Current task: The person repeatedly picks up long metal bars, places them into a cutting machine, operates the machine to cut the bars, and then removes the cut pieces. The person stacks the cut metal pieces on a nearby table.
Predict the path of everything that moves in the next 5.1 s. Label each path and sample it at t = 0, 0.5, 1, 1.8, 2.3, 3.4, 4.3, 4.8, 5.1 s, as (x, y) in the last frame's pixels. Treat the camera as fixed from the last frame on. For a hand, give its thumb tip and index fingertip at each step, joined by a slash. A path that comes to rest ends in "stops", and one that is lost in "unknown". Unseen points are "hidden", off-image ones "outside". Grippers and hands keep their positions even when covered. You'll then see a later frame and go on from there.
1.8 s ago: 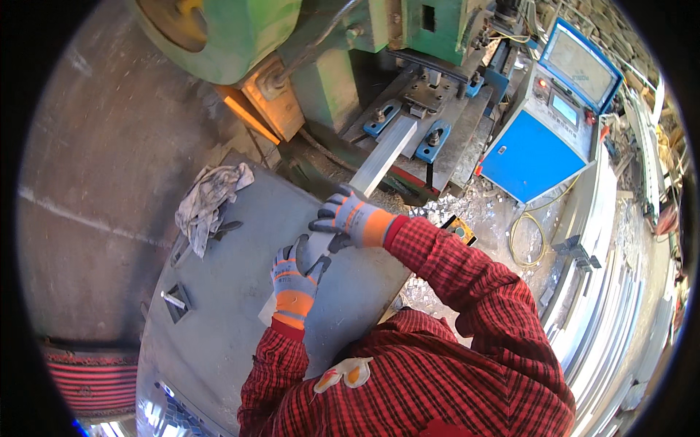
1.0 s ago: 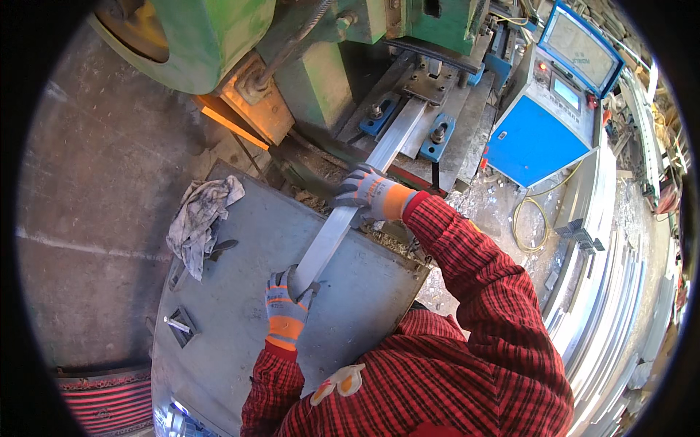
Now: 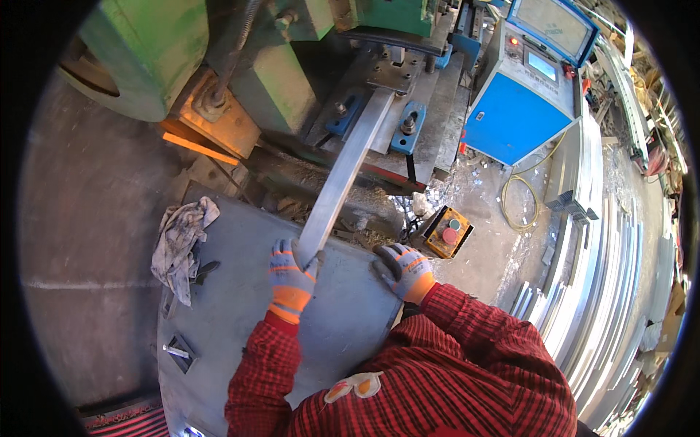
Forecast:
silver rectangular metal tube: (345, 170) (380, 108) (381, 96) (375, 95) (369, 96) (385, 100) stops
left hand: (316, 258)/(291, 240) (357, 166)/(333, 151) (347, 166)/(319, 145) (327, 167)/(309, 157) (322, 173)/(298, 159) (400, 356)/(400, 338) (389, 343)/(400, 326) (393, 344)/(399, 326) (397, 350)/(399, 330)
right hand: (378, 269)/(379, 250) (376, 282)/(375, 254) (367, 269)/(370, 252) (362, 282)/(353, 263) (366, 286)/(357, 263) (439, 212)/(443, 205) (388, 266)/(392, 245) (458, 205)/(463, 198) (444, 213)/(451, 206)

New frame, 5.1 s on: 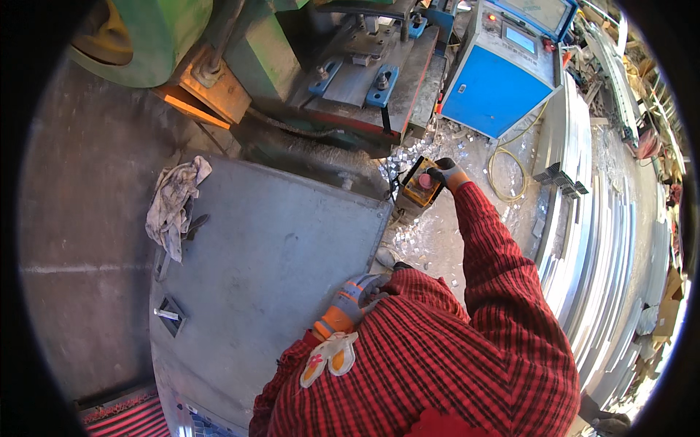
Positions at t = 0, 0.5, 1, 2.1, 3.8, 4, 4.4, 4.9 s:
silver rectangular metal tube: (361, 60) (361, 60) (361, 60) (361, 60) (361, 60) (361, 60) (361, 60) (333, 108)
left hand: (382, 299)/(384, 279) (385, 292)/(388, 271) (385, 293)/(388, 274) (383, 292)/(389, 274) (374, 291)/(387, 271) (373, 291)/(387, 269) (375, 292)/(387, 270) (330, 185)/(315, 157)
right hand: (425, 170)/(432, 164) (413, 160)/(414, 154) (374, 187)/(371, 184) stops

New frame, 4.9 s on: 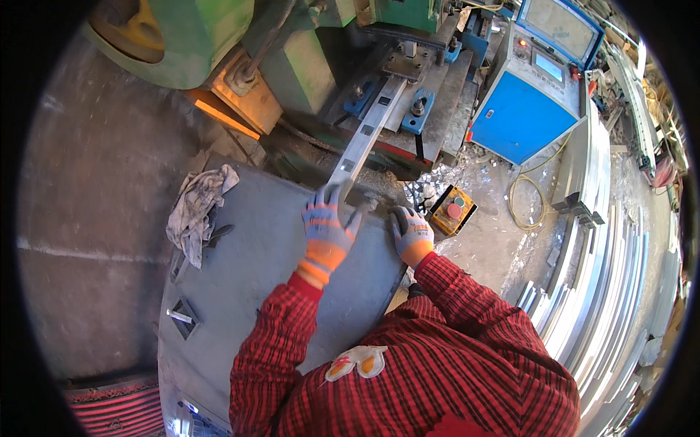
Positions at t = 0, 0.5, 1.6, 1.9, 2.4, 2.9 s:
silver rectangular metal tube: (366, 131) (384, 95) (376, 115) (366, 126) (371, 131) (307, 205)
left hand: (360, 211)/(348, 182) (376, 158)/(349, 134) (373, 165)/(349, 149) (362, 184)/(336, 164) (360, 198)/(327, 176) (299, 299)/(275, 285)

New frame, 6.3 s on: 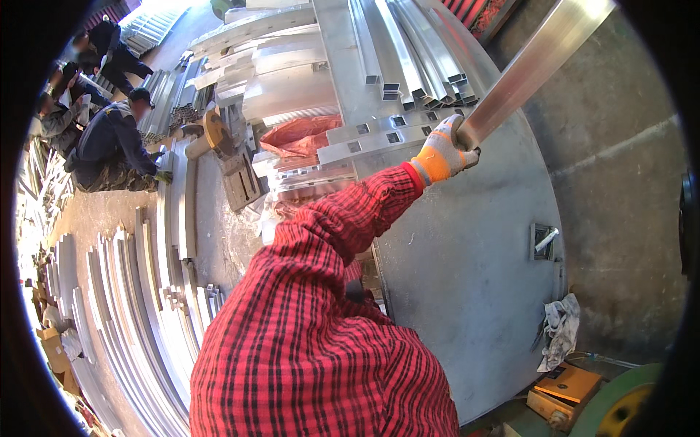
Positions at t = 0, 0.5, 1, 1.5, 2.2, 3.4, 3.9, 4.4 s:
silver rectangular metal tube: (533, 68) (520, 94) (584, 232) (467, 307) (488, 387) (484, 427) outside outside
left hand: (477, 157)/(468, 134) (482, 173)/(475, 145) (485, 222)/(501, 203) (440, 283)/(470, 273) (468, 348)/(491, 346) (484, 396)/(501, 396) (473, 410)/(491, 411) (465, 410)/(485, 412)

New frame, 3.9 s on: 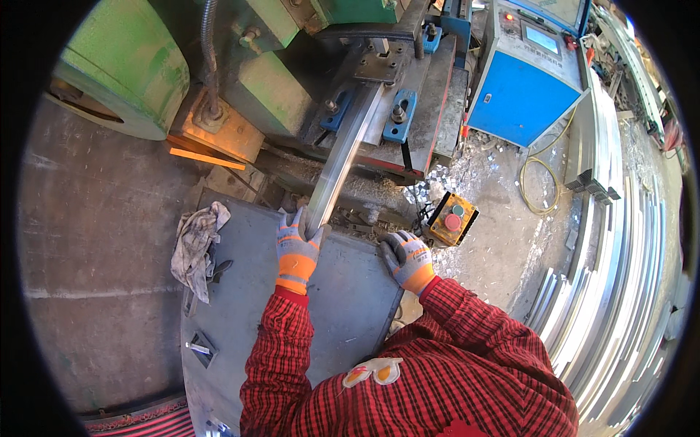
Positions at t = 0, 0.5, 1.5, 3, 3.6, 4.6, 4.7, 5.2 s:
silver rectangular metal tube: (343, 151) (352, 150) (369, 99) (389, 91) (382, 92) (369, 94) (377, 92) (370, 96)
left hand: (324, 228)/(302, 204) (334, 231)/(311, 208) (357, 157)/(336, 135) (350, 122)/(348, 106) (320, 150)/(314, 134) (316, 170)/(294, 144) (320, 170)/(300, 139) (377, 340)/(381, 319)
right hand: (383, 249)/(383, 241) (384, 249)/(383, 240) (382, 260)/(381, 247) (376, 263)/(377, 246) (364, 276)/(361, 255) (359, 283)/(354, 264) (363, 281)/(359, 257) (398, 245)/(400, 235)

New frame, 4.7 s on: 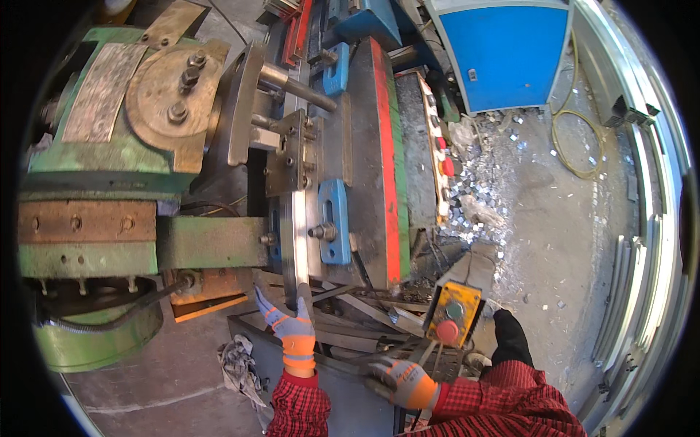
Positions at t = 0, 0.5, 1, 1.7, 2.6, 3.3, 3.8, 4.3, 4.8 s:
silver rectangular metal tube: (295, 202) (282, 224) stops
left hand: (295, 297)/(258, 281) (399, 429)/(401, 411) (423, 420)/(422, 402) (425, 422)/(422, 396) (424, 421)/(421, 396) (426, 414)/(425, 390) (424, 409)/(419, 393) (423, 417)/(417, 397) (422, 417)/(419, 397)
right hand: (371, 387)/(365, 364) (388, 362)/(389, 350) (466, 264)/(472, 245) (404, 327)/(403, 316) (483, 244)/(486, 232) (468, 252)/(475, 232) (403, 321)/(404, 314) unknown

